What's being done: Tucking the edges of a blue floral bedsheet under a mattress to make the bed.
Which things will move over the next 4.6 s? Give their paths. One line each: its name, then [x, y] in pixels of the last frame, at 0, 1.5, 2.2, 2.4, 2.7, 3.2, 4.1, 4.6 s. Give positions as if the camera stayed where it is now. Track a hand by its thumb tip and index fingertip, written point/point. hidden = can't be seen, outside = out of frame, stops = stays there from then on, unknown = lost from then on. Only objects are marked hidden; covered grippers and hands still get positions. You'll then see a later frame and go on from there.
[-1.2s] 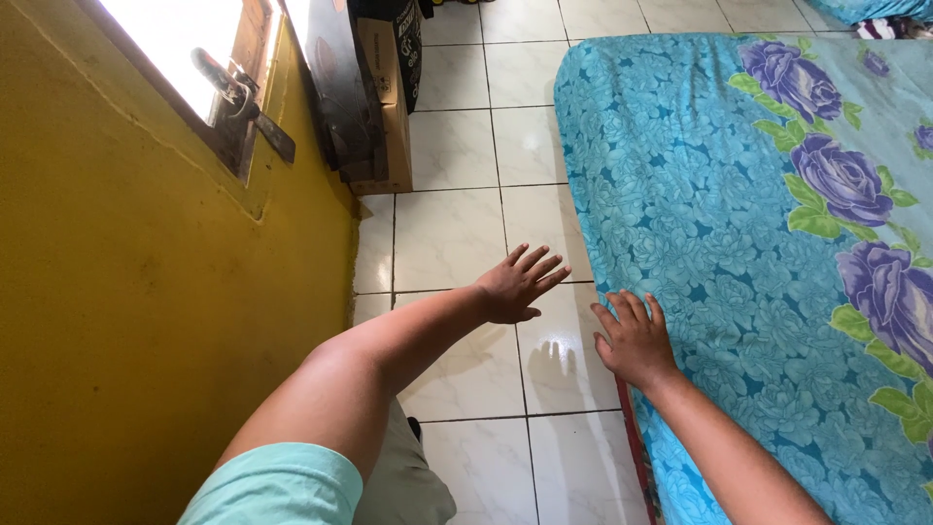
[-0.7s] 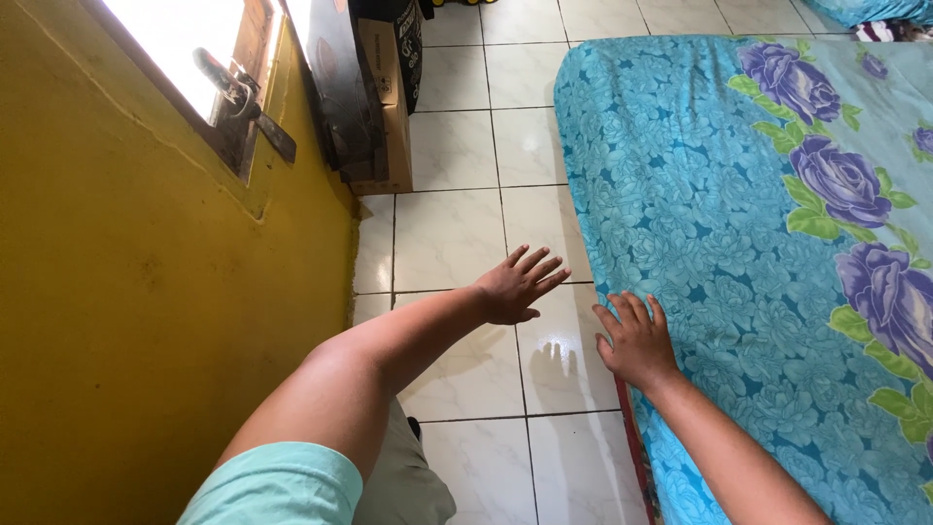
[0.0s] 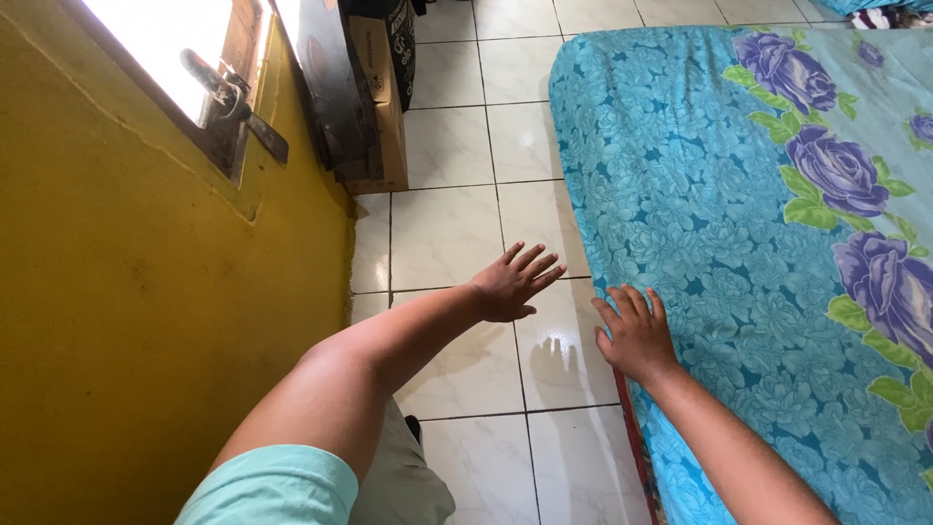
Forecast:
blue floral bedsheet: [770, 242] [912, 339] [923, 337] [924, 337] [919, 339] [901, 343] outside outside
left hand: [529, 313]/[562, 269] [647, 306]/[669, 295] [655, 301]/[655, 303] [657, 303]/[654, 305] [637, 316]/[638, 310] [630, 315]/[632, 316] [612, 198]/[623, 181] [567, 104]/[570, 91]
right hand: [599, 328]/[596, 301] [667, 338]/[691, 343] [672, 333]/[671, 328] [665, 334]/[666, 331] [656, 333]/[657, 327] [647, 344]/[651, 350] [742, 239]/[758, 230] [676, 86]/[694, 74]

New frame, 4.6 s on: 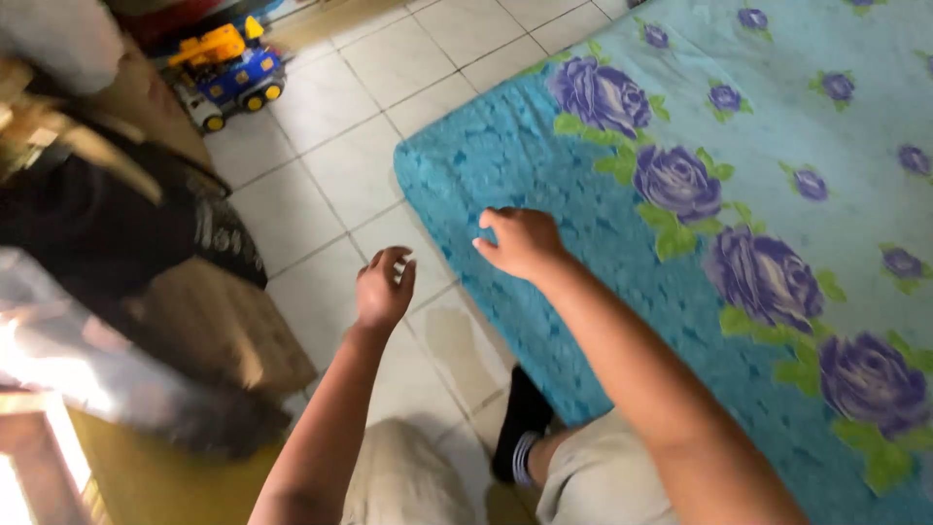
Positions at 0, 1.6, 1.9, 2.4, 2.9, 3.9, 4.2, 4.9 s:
blue floral bedsheet: [722, 255] [657, 252] [655, 249] [657, 247] [648, 242] [641, 229] stops
left hand: [411, 264]/[408, 254] [409, 259]/[413, 264] [415, 248]/[420, 259] [405, 231]/[411, 244] [401, 221]/[399, 233] [394, 194]/[399, 209] [396, 194]/[403, 210] [431, 238]/[410, 220]
right hand: [479, 244]/[486, 227] [419, 246]/[431, 233] [439, 229]/[448, 223] [445, 227]/[444, 234] [433, 217]/[439, 227] [436, 192]/[454, 196] [439, 191]/[455, 196] [436, 209]/[444, 196]

